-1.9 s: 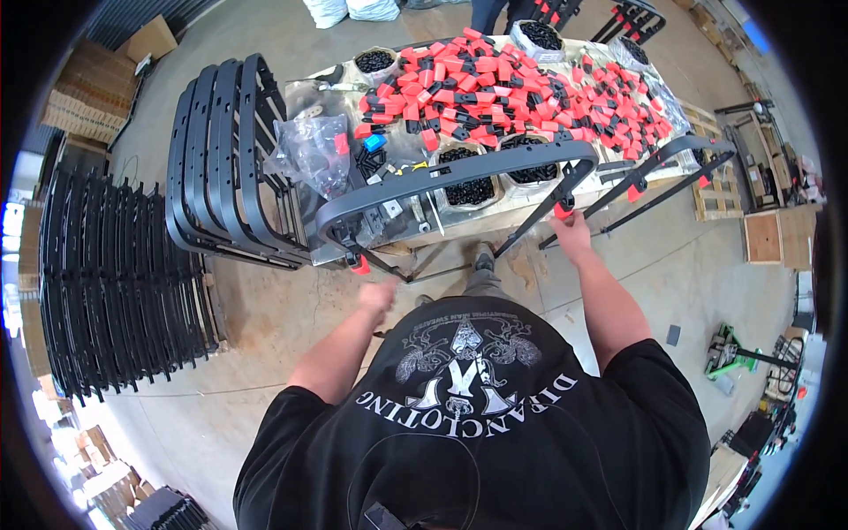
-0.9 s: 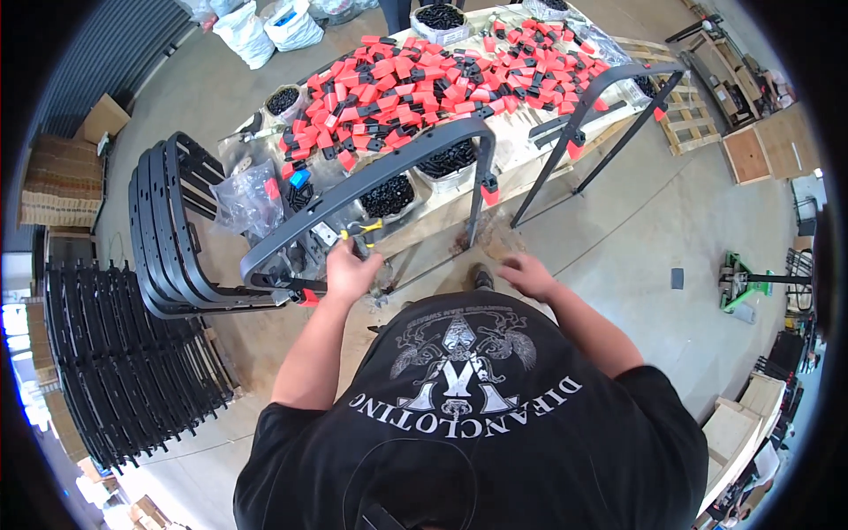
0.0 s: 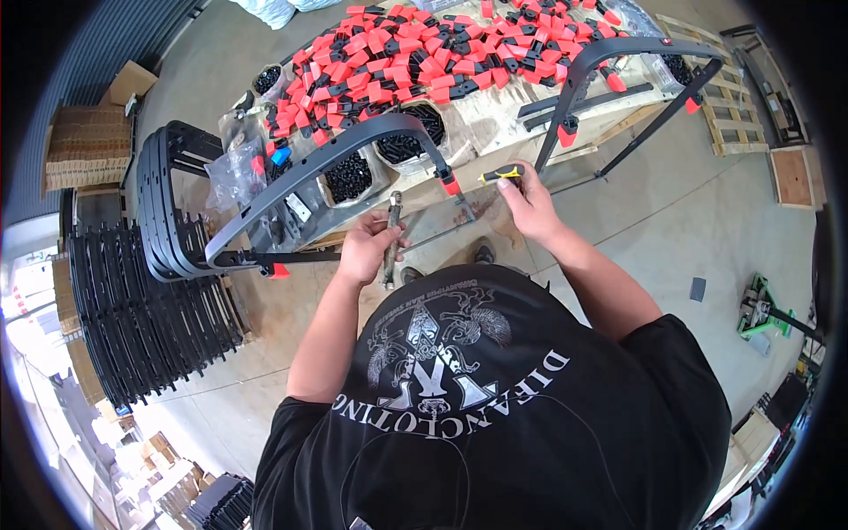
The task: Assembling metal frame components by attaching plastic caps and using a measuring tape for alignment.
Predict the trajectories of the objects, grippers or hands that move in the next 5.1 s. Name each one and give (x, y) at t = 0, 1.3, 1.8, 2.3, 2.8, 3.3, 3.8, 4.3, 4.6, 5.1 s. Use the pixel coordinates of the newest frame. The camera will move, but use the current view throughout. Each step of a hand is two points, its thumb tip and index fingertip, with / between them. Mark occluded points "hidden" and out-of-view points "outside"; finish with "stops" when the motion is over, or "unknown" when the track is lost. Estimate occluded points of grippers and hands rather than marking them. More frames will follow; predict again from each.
metal ratchet wrench: (392, 236) (435, 220) (438, 214) (411, 208) (436, 217) (446, 221) (438, 212) (442, 212) (442, 215) (418, 216)
yellow and black T-handle hex key: (505, 175) (507, 186) (509, 180) (512, 180) (513, 181) (511, 171) (507, 173) (503, 158) (501, 157) (516, 165)
left hand: (399, 231)/(399, 223) (449, 215)/(429, 184) (455, 206)/(447, 185) (419, 199)/(421, 202) (453, 208)/(450, 207) (449, 233)/(439, 225) (458, 218)/(444, 210) (461, 220)/(455, 222) (459, 213)/(459, 222) (438, 210)/(437, 217)
right hand: (499, 187)/(502, 172) (477, 150)/(474, 165) (475, 151)/(471, 163) (475, 151)/(470, 162) (474, 150)/(469, 163) (471, 154)/(471, 167) (471, 154)/(470, 169) (463, 158)/(478, 169) (463, 158)/(478, 164) (500, 146)/(492, 151)

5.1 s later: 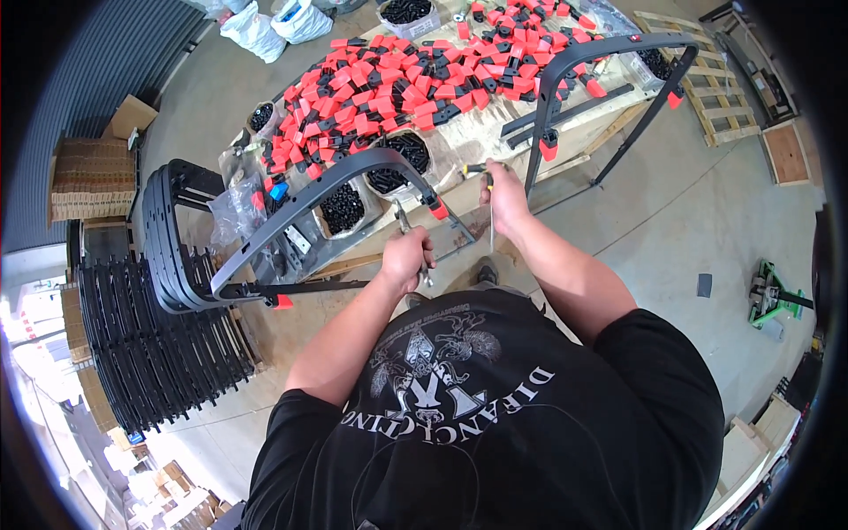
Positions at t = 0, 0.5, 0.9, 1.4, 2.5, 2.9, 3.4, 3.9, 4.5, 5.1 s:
black metal frame with red latches: (302, 199) (302, 199) (320, 192) (322, 193) (318, 214) (299, 210) (314, 209) (322, 199) (278, 235) (278, 235)
metal ratchet wrench: (411, 241) (339, 254) (237, 203) (231, 211) (282, 212) (269, 209) (262, 208) (246, 210) (334, 269) (344, 228)
yellow and black T-handle hex key: (488, 185) (310, 258) (215, 206) (211, 209) (235, 200) (228, 201) (225, 204) (221, 203) (310, 270) (315, 224)
left hand: (428, 234)/(428, 240) (338, 260)/(320, 238) (234, 213)/(226, 217) (234, 217)/(229, 221) (254, 220)/(247, 212) (250, 218)/(244, 215) (246, 217)/(240, 214) (243, 213)/(237, 215) (324, 280)/(319, 278) (330, 273)/(327, 264)
right hand: (483, 165)/(476, 170) (423, 223)/(426, 206) (427, 204)/(447, 191) (425, 205)/(447, 194) (444, 198)/(442, 203) (431, 195)/(438, 212) (441, 220)/(453, 220) (435, 212)/(455, 203) (561, 290)/(569, 294) (422, 274)/(434, 266)

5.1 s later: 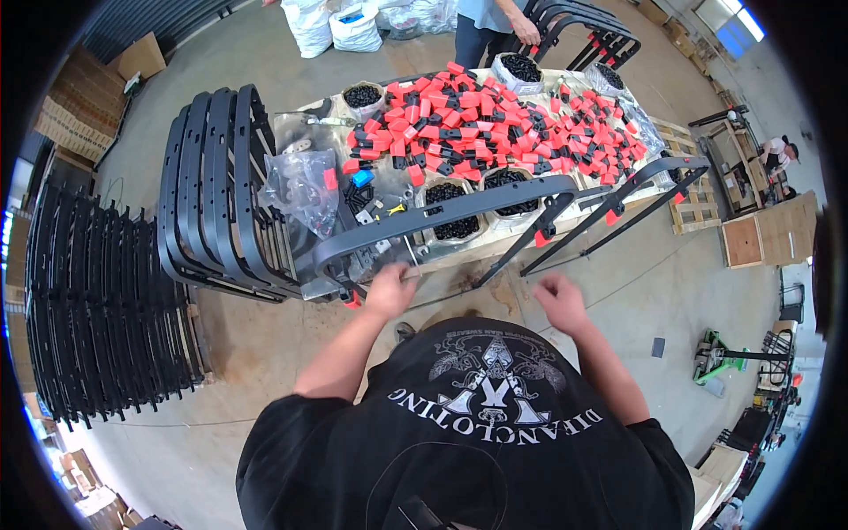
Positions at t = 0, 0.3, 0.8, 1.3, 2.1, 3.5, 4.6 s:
left hand: (412, 281)/(405, 272) (389, 307)/(387, 298) (318, 171)/(297, 169) (313, 203)/(307, 203) (305, 184)/(301, 180) (424, 220)/(430, 207) (420, 213)/(423, 206)
right hand: (537, 291)/(542, 287) (445, 117)/(450, 114) (419, 137)/(425, 135) (417, 137)/(421, 138) (406, 148)/(410, 147) (409, 150)/(414, 146) (416, 143)/(422, 137)

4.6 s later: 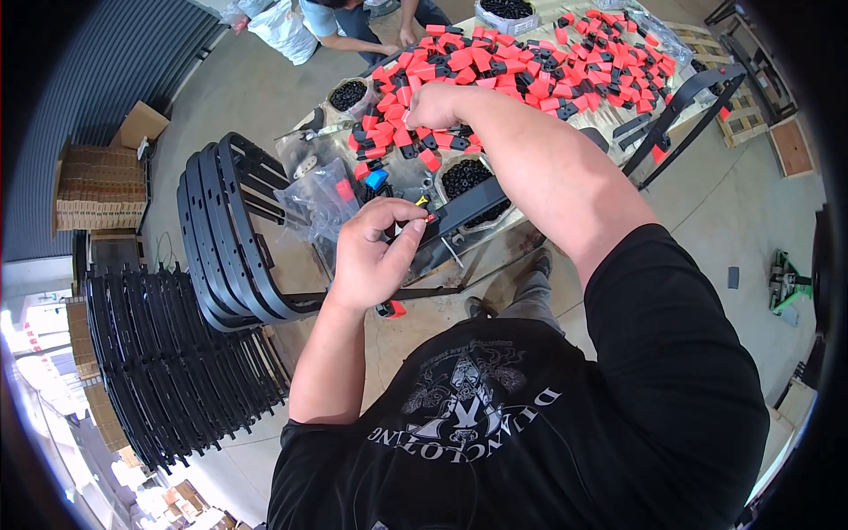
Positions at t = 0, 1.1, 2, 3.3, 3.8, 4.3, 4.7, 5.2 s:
black metal frame with red latches: (448, 216) (448, 216) (448, 216) (448, 216) (448, 216) (448, 216) (451, 214) (464, 210)
left hand: (418, 227)/(420, 219) (416, 219)/(419, 209) (410, 201)/(407, 201) (494, 200)/(483, 180) (501, 212)/(481, 183) (412, 207)/(418, 208) (431, 216)/(431, 226) (441, 246)/(428, 221)

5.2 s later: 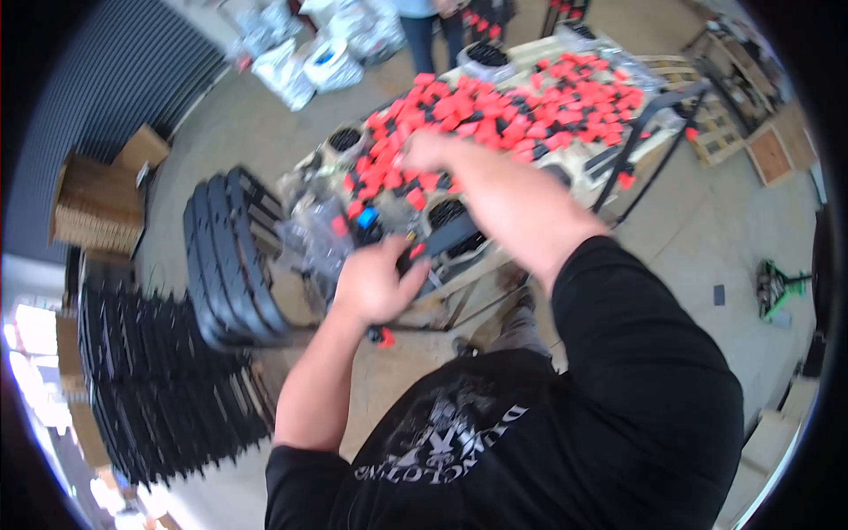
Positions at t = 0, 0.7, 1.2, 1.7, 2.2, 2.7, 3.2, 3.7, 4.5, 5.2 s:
black metal frame with red latches: (437, 240) (498, 308) (644, 238) (688, 146) (672, 105) (660, 104) (647, 127) stops
bare black metal frame: hidden hidden hidden hidden hidden hidden (196, 295) (196, 295) (175, 305) (261, 428)
small red plastic insert: (417, 250) (473, 313) (636, 237) (689, 145) (677, 104) (665, 106) hidden hidden hidden hidden
left hand: (417, 268)/(406, 248) (406, 346)/(390, 346) (548, 259)/(547, 257) (656, 181)/(653, 176) (653, 133)/(648, 130) (637, 138)/(628, 128) (452, 381)/(455, 381) (274, 366)/(277, 363) (198, 355)/(204, 357) (342, 432)/(347, 436)
right hand: (399, 178)/(410, 170) (502, 219)/(499, 202) (701, 196)/(692, 210) (742, 196)/(734, 199) (655, 410)/(651, 409) (675, 307)/(672, 311) (643, 309)/(642, 311) (628, 277)/(628, 276) (611, 333)/(620, 329) (593, 306)/(595, 303)

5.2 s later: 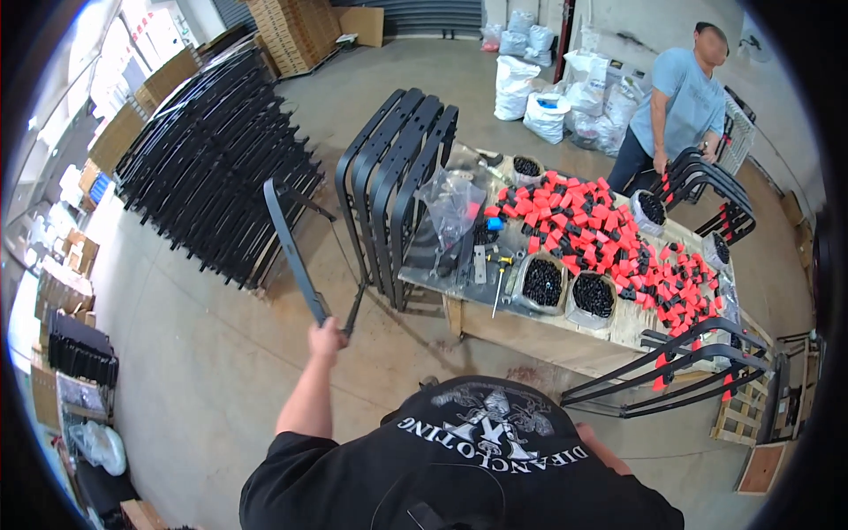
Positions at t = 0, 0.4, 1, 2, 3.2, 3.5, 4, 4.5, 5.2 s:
bare black metal frame: (292, 252) (366, 311) (428, 371) (534, 312) (540, 276) (520, 283) (510, 284) stops
left hand: (337, 318)/(335, 324) (451, 346)/(458, 351) (285, 377)/(292, 379) (418, 257)/(420, 267) (438, 227)/(440, 241) (417, 224)/(424, 237) (414, 224)/(424, 231) stops
right hand: (564, 431)/(566, 433) (544, 377)/(546, 369) (517, 366)/(527, 359) (609, 338)/(620, 339) (618, 336)/(626, 331) (618, 294)/(620, 289) (595, 301)/(595, 294) (595, 300)/(595, 294) (604, 292)/(599, 284)

